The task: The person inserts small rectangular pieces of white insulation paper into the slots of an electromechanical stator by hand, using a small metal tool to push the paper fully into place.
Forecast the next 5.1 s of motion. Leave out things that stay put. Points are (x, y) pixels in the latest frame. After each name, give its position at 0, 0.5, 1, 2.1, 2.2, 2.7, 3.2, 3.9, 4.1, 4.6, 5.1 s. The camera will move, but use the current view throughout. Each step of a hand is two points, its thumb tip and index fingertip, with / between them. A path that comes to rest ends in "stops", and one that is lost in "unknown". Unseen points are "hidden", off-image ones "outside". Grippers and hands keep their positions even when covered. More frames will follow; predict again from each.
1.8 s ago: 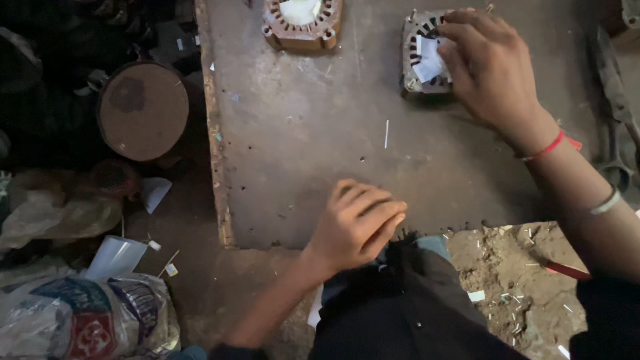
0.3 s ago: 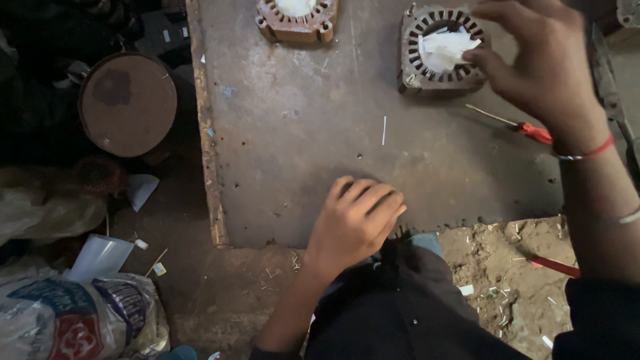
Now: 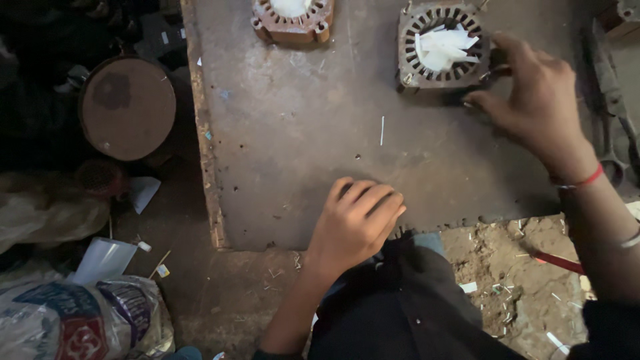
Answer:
light grey-brown stator core: (443, 47) (428, 18) outside outside stops
dark steel stator core: (622, 14) (622, 14) (622, 14) (622, 14) (622, 14) (622, 14) (536, 51) (444, 84) (440, 79) stops
stack of white insulation papers: hidden hidden hidden hidden hidden outside (536, 47) (430, 90) (425, 89) (425, 93) (444, 98)
bunch of white paper strips: (444, 48) (429, 11) outside outside stops
right hand: (469, 94)/(492, 41) (476, 47)/(486, 13) (452, 25)/outside (636, 115)/outside (635, 101)/outside (619, 47)/(631, 38) (554, 36)/outside (427, 112)/(428, 76) (406, 109)/(432, 81) (403, 110)/(436, 93) (429, 142)/(423, 101)

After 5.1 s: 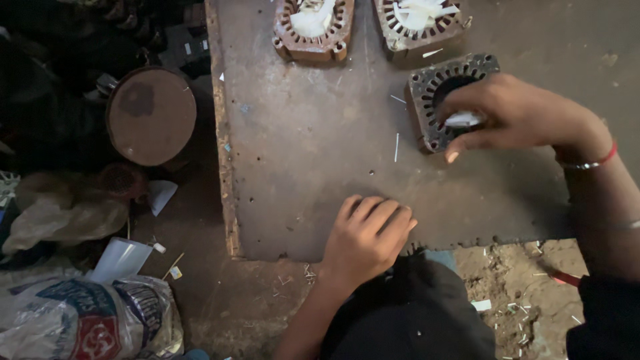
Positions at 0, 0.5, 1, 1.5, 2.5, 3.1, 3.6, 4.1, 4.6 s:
dark steel stator core: (455, 102) (455, 104) (464, 107) (401, 127) (410, 125) (415, 124) (341, 134) (351, 129) (351, 129)
stack of white insulation papers: (463, 119) (479, 100) (554, 51) (486, 83) (500, 80) stops
small white paper rectangle: hidden hidden hidden hidden hidden (495, 151) (466, 146) (457, 122) (451, 120)
left hand: (413, 224)/(406, 212) (413, 226)/(409, 212) (472, 155)/(465, 115) (407, 174)/(399, 148) (406, 141)/(402, 136) (440, 172)/(427, 135) (358, 177)/(338, 158) (438, 176)/(439, 152) (468, 180)/(461, 145)
right hand: (446, 160)/(442, 120) (460, 110)/(450, 99) (527, 49)/(534, 47) (479, 91)/(482, 74) (471, 125)/(485, 59) (506, 153)/(515, 151) (480, 141)/(489, 140) (461, 130)/(485, 135) outside

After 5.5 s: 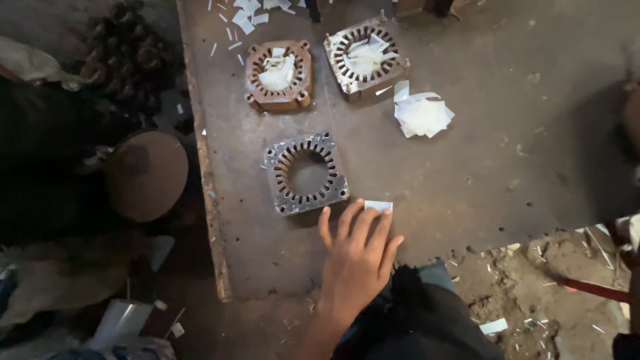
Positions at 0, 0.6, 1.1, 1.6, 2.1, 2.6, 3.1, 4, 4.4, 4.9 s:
red-handled screwdriver: hidden hidden hidden (430, 232) (428, 236) (429, 234) (429, 249) (435, 249) (434, 257) (470, 226)
small white paper rectangle: (378, 208) (376, 211) (383, 212) (373, 228) (380, 232) (380, 231) (376, 229) (381, 237) (375, 237) (374, 234)
left hand: (401, 237)/(388, 211) (394, 231)/(384, 211) (397, 238)/(392, 222) (386, 259)/(385, 233) (394, 258)/(391, 234) (398, 266)/(390, 234) (385, 259)/(390, 241) (385, 257)/(387, 244) (384, 268)/(387, 244) (381, 255)/(379, 244)

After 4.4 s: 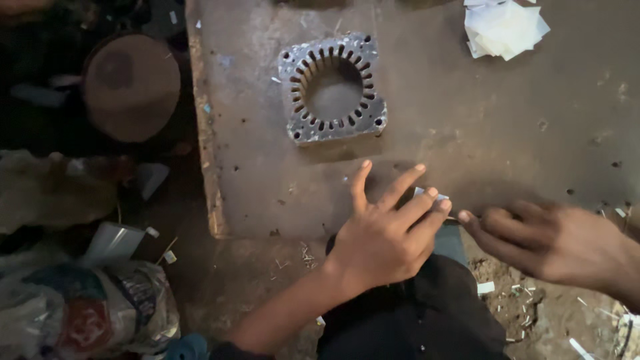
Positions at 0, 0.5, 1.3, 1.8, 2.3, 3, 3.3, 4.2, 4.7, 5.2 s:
red-handled screwdriver: (485, 226) (553, 197) (536, 211) (483, 214) (479, 225) (479, 220) (476, 227) (534, 193) (541, 186) (552, 184)
small white paper rectangle: (431, 198) (431, 194) (430, 189) (426, 196) (428, 208) (429, 203) (428, 199) (377, 141) (343, 103) (343, 103)
left hand: (434, 234)/(443, 207) (432, 219)/(433, 206) (420, 203)/(433, 181) (420, 234)/(438, 207) (430, 236)/(441, 216) (429, 234)/(434, 212) (435, 237)/(436, 201) (399, 94)/(395, 52) (448, 31)/outside (439, 40)/(452, 27)
right hand: (519, 247)/(464, 220) (564, 201)/(551, 176) (538, 216)/(519, 194) (491, 233)/(464, 196) (497, 249)/(459, 205) (499, 250)/(455, 197) (506, 255)/(454, 213) (540, 195)/(529, 172) (547, 188)/(531, 171) (555, 186)/(539, 172)

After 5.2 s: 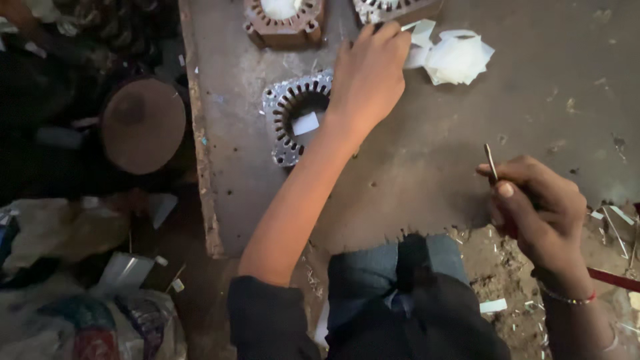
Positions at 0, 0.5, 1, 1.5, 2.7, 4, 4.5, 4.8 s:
red-handled screwdriver: (497, 185) (500, 178) (500, 189) (500, 186) (444, 230) (437, 219) (439, 220) (440, 234)
small white paper rectangle: (414, 57) (412, 68) (410, 80) (408, 93) (400, 205) (397, 210) (394, 209) (392, 204)
left hand: (390, 64)/(400, 52) (411, 68)/(405, 49) (401, 65)/(404, 45) (407, 140)/(404, 117) (401, 236)/(399, 208) (407, 251)/(403, 218) (393, 233)/(396, 210) (391, 242)/(394, 213)
right hand: (499, 186)/(485, 174) (503, 180)/(492, 175) (502, 179)/(492, 174) (504, 185)/(496, 179) (463, 254)/(431, 218) (450, 238)/(419, 206) (466, 252)/(422, 210) (479, 244)/(425, 222)

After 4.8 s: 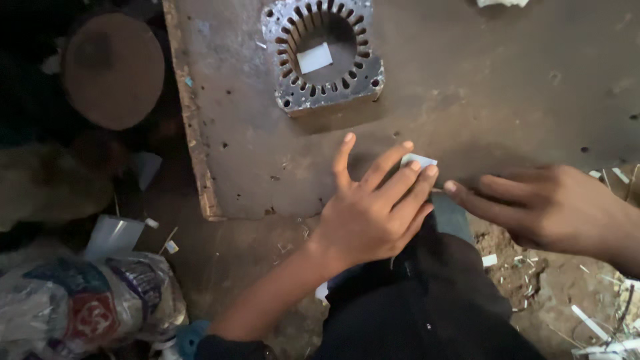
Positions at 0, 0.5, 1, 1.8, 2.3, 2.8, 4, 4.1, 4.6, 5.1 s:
red-handled screwdriver: (470, 197) (550, 133) (564, 131) (566, 133) (564, 131) (567, 134) (559, 136) (561, 136) (510, 176) (477, 184)
stack of white insulation papers: (502, 3) (502, 3) (502, 3) (489, 1) outside outside (474, 26) stops
small white paper rectangle: (419, 163) (373, 106) (323, 43) stops
small white paper rectangle: hidden hidden hidden hidden hidden hidden (433, 120) (434, 111) (422, 167) (424, 169)
left hand: (421, 205)/(428, 172) (340, 33)/(335, 9) (526, 6)/outside (468, 58)/(479, 3) (460, 48)/outside (453, 39)/outside (417, 154)/(432, 120) (427, 152)/(434, 113) (436, 211)/(429, 170) (426, 203)/(434, 177)
right hand: (514, 209)/(455, 184) (559, 134)/(556, 117) (575, 128)/(571, 114) (574, 125)/(565, 116) (573, 125)/(563, 121) (577, 129)/(570, 120) (567, 130)/(558, 120) (569, 130)/(560, 120) (502, 177)/(487, 151) (499, 212)/(460, 169)

